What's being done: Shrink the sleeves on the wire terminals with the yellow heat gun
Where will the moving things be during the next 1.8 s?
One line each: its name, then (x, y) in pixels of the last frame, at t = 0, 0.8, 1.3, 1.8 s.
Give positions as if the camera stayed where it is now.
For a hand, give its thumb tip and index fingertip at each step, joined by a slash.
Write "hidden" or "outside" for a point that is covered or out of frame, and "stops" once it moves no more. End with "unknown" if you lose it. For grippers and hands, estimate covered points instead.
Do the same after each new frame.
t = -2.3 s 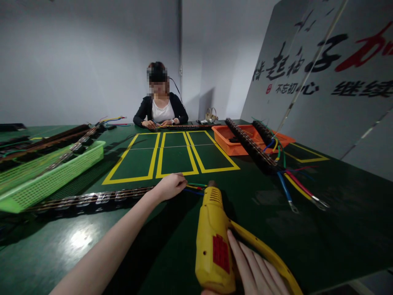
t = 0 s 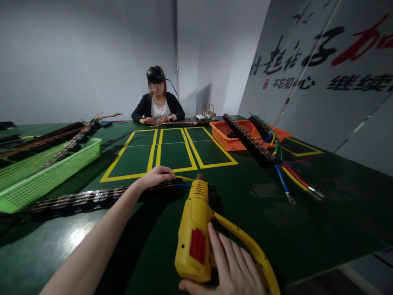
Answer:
yellow heat gun: (196, 228) (175, 227) (198, 227) (197, 225)
right hand: (183, 283)/(214, 228) (172, 282)/(188, 227) (190, 282)/(215, 227) (185, 276)/(216, 226)

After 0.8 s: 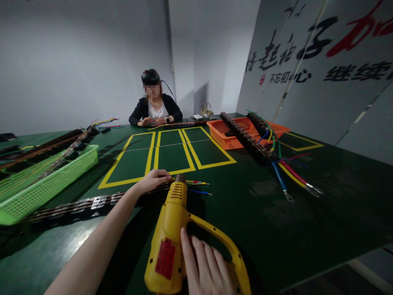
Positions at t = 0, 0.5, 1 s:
yellow heat gun: (170, 232) (194, 230) (193, 229)
right hand: (167, 289)/(184, 231) (187, 288)/(211, 229) (183, 281)/(212, 228)

